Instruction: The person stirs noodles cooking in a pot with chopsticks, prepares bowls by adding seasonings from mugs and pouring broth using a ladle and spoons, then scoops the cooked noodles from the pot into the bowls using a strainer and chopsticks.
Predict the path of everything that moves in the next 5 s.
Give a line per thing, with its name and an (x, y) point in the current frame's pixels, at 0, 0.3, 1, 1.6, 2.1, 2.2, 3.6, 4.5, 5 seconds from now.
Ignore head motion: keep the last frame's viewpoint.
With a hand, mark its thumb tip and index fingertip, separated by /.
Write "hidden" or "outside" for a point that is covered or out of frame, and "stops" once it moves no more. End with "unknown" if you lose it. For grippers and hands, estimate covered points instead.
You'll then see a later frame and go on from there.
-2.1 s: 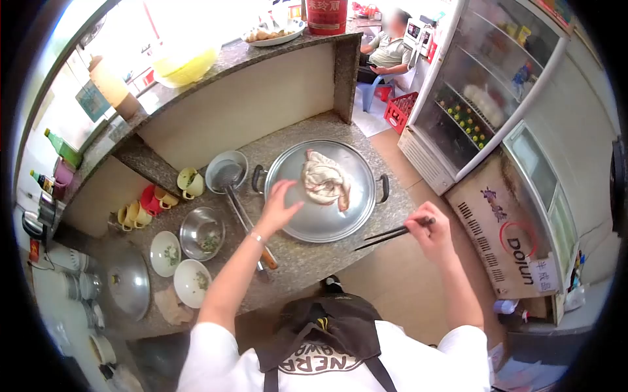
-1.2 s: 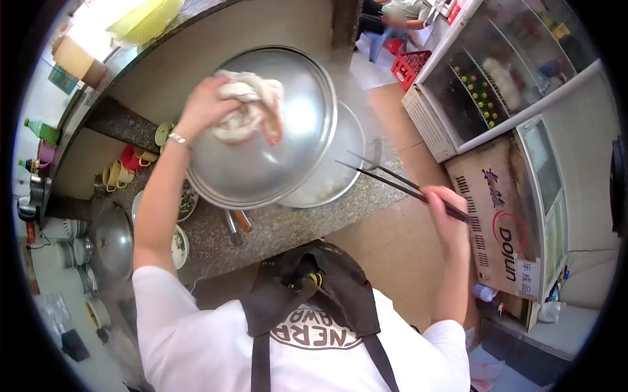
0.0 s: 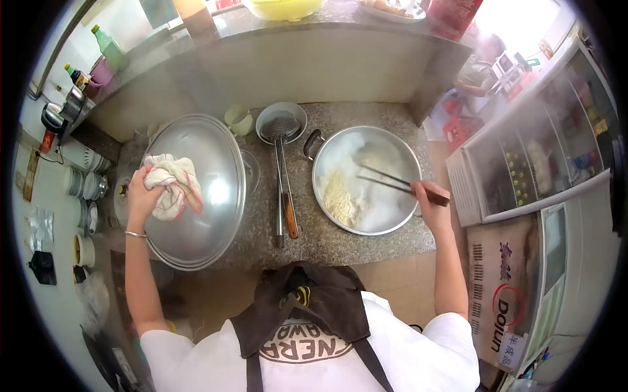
round steel pot lid: (191, 192) (195, 191) (195, 194) (207, 192) (204, 198) (204, 197) (216, 199) (354, 177) (368, 180)
white cloth with red trim: (174, 185) (179, 184) (179, 186) (190, 185) (190, 189) (190, 189) (200, 192) (374, 170) (386, 176)
long dark chopsticks: (402, 185) (369, 185) (396, 185) (406, 173) (399, 208) (402, 208) (412, 217) (448, 253) (406, 278)
noodles: (339, 197) (343, 199) (340, 171) (363, 177) (357, 167) (360, 166) (373, 188) hidden hidden
left hand: (162, 184)/(153, 168) (168, 183)/(160, 167) (167, 186)/(158, 169) (177, 182)/(169, 165) (178, 189)/(170, 172) (179, 187)/(170, 171) (187, 191)/(179, 172) (370, 169)/(372, 147) (382, 180)/(387, 159)
right hand: (416, 187)/(415, 186) (373, 186)/(373, 183) (420, 186)/(413, 186) (422, 173)/(419, 173) (407, 203)/(402, 204) (415, 202)/(409, 203) (419, 211)/(414, 212) (477, 268)/(471, 266) (449, 295)/(441, 292)

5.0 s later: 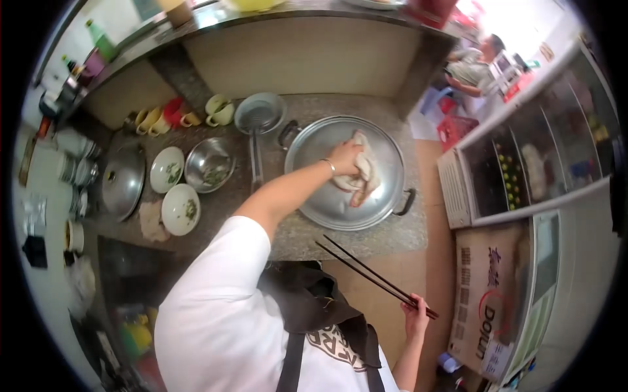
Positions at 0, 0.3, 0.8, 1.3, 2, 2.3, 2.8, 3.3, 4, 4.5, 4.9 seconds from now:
long dark chopsticks: (378, 277) (333, 240) (262, 227) (255, 219) stops
red plastic mug: (174, 111) (174, 111) (174, 111) (174, 111) (174, 111) (174, 111) (174, 111) (174, 111) (170, 120) (129, 140) (114, 169)
silver seasoning spoon: hidden hidden hidden hidden hidden hidden hidden (171, 109) (180, 116) (148, 142) (141, 176)
left hand: (355, 173)/(362, 151) (308, 197)/(308, 171) (170, 288)/(169, 283) (141, 230)/(142, 229) (122, 156)/(127, 156) (121, 156)/(125, 157) (133, 151)/(137, 150) (161, 127)/(167, 123) (165, 129)/(168, 131) (124, 149)/(128, 151) (113, 182)/(117, 183)
right hand: (423, 299)/(414, 296) (344, 255)/(342, 248) (267, 225)/(254, 215) (198, 218)/(195, 212) (208, 211)/(210, 205) (189, 233)/(192, 227) (193, 272)/(196, 268) (197, 313)/(201, 309) (204, 310)/(207, 308) (163, 235)/(167, 228) (122, 179)/(127, 170)

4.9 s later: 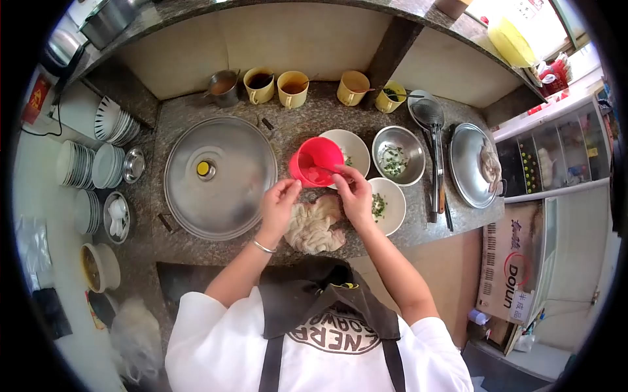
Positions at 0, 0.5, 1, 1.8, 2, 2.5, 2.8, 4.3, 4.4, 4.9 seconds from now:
red plastic mug: (318, 162) (318, 166) (313, 170) (325, 96) (325, 85) stops
yellow mug of orange oil: (292, 88) (292, 88) (292, 88) (292, 88) (292, 88) (292, 96) (293, 129) (330, 181) (332, 182) (322, 179)
silver seasoning spoon: (327, 170) (363, 158) (385, 151) (325, 91) (312, 80) (312, 80) hidden hidden hidden hidden
thin metal oil spoon: (306, 82) (306, 82) (306, 82) (306, 82) (306, 82) (304, 88) (305, 123) (363, 178) (355, 187) (366, 169)
left hand: (298, 184)/(300, 184) (304, 186)/(305, 187) (297, 187)/(298, 189) (316, 104)/(319, 109) (319, 99)/(316, 98) (289, 105)/(291, 110) (284, 152)/(282, 155) (324, 205)/(316, 206) (326, 206)/(319, 207) (317, 203)/(310, 205)
right hand: (334, 178)/(340, 163) (399, 171)/(390, 168) (411, 169)/(406, 163) (394, 213)/(395, 203) (402, 224)/(400, 217) (391, 211)/(389, 207) (360, 178)/(362, 161) (390, 186)/(383, 184) (380, 189)/(374, 188) (401, 179)/(393, 177)

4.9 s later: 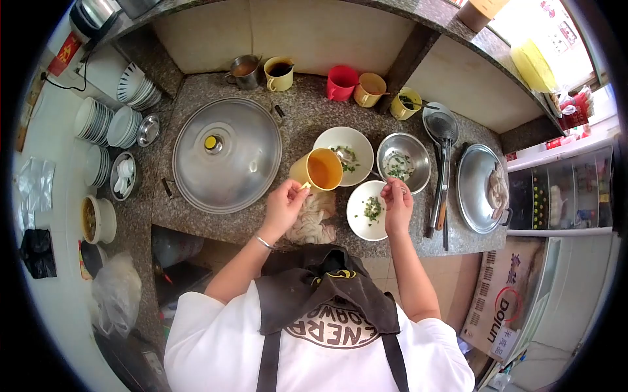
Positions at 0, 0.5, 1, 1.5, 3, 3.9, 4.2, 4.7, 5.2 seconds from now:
yellow mug of orange oil: (318, 170) (323, 175) (346, 190) (361, 200) (364, 206) (409, 176) (408, 172) (415, 174) (405, 164)
thin metal oil spoon: (362, 167) (376, 160) (367, 194) (371, 208) (403, 214) (421, 182) (434, 172) (401, 183) (429, 171)
left hand: (308, 191)/(302, 192) (310, 196)/(304, 196) (329, 208)/(322, 207) (343, 216)/(336, 214) (345, 220)/(337, 218) (393, 185)/(385, 184) (389, 181)/(381, 181) (399, 185)/(391, 182) (387, 175)/(379, 176)
right hand: (397, 183)/(389, 180) (405, 188)/(399, 182) (393, 209)/(386, 205) (399, 218)/(392, 214) (430, 240)/(425, 234) (455, 203)/(448, 198) (461, 198)/(457, 192) (435, 194)/(429, 190) (458, 194)/(454, 187)

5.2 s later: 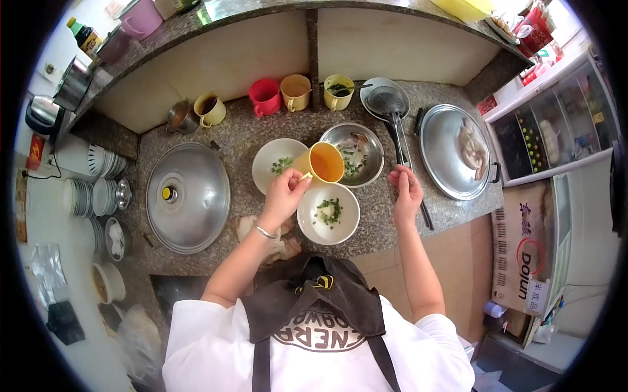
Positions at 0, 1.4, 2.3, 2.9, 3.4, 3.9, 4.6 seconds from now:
yellow mug of orange oil: (321, 164) (239, 106) stops
yellow mug of dark sauce: (210, 109) (204, 107) (201, 171) (235, 176) (231, 181) (219, 164) (209, 110)
thin metal oil spoon: (378, 154) (245, 94) stops
dark sauce spoon: hidden (210, 102) (223, 172) (264, 173) (294, 168) (224, 173) hidden
left hand: (308, 180)/(302, 183) (207, 116)/(204, 114) (187, 193)/(191, 195) (220, 194)/(222, 193) (218, 198)/(220, 201) (200, 180)/(204, 181) (199, 117)/(202, 123)
right hand: (404, 173)/(398, 167) (335, 246)/(339, 236) (229, 172)/(237, 165) (286, 179)/(286, 178) (313, 180)/(316, 178) (240, 188)/(238, 172) (365, 265)/(371, 256)

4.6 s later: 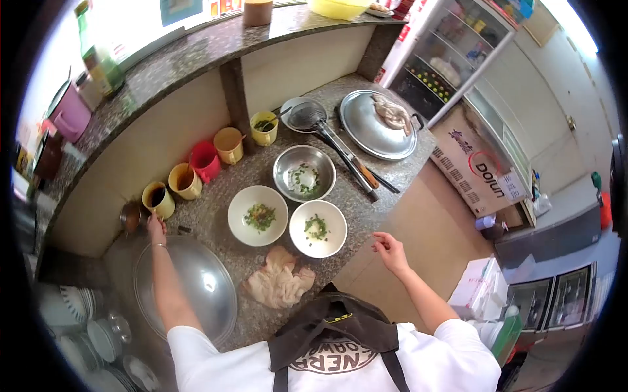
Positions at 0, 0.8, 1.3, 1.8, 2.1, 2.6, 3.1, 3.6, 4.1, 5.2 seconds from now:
bottle with yellow label: hidden hidden hidden outside outside outside outside outside (325, 334) (284, 297)
yellow bottle cap: hidden hidden hidden outside outside outside outside outside (375, 309) (376, 226)
left hand: (152, 210)/(158, 215) (239, 304)/(233, 302) (365, 332)/(362, 334) (355, 364)/(351, 364) outside outside outside outside (352, 311)/(347, 302) (318, 257)/(307, 261)
right hand: (376, 244)/(376, 235) (402, 133)/(408, 121) (385, 118)/(388, 108) (294, 260)/(282, 249) outside outside outside outside (376, 299)/(367, 301) (376, 231)/(371, 219)

